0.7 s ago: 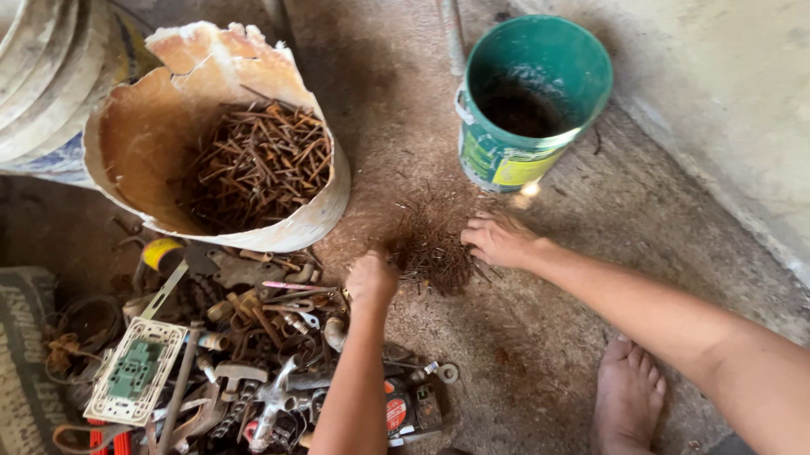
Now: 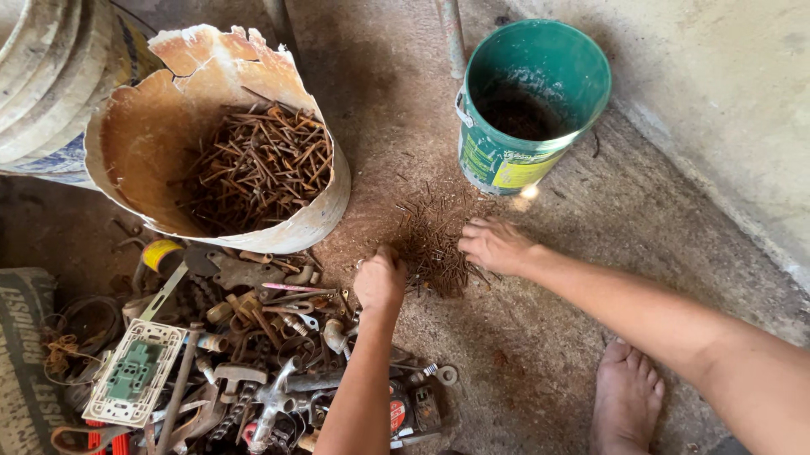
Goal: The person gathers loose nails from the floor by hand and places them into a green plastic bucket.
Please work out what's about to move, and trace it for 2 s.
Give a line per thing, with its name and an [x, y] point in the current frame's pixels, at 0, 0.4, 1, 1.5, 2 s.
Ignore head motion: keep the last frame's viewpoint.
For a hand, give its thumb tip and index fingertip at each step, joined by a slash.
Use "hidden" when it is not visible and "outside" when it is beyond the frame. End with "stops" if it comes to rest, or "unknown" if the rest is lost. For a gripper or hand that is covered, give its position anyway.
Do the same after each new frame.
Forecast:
handful of small rusty nails: [396, 255] [391, 252] [393, 205] [452, 101] hidden
left hand: [398, 262]/[392, 260] [401, 265]/[394, 257] [413, 201]/[413, 205] [471, 101]/[460, 85] [393, 245]/[382, 247]
right hand: [470, 260]/[468, 249] [477, 253]/[480, 251] [469, 234]/[478, 230] [530, 118]/[539, 106] [437, 230]/[440, 227]

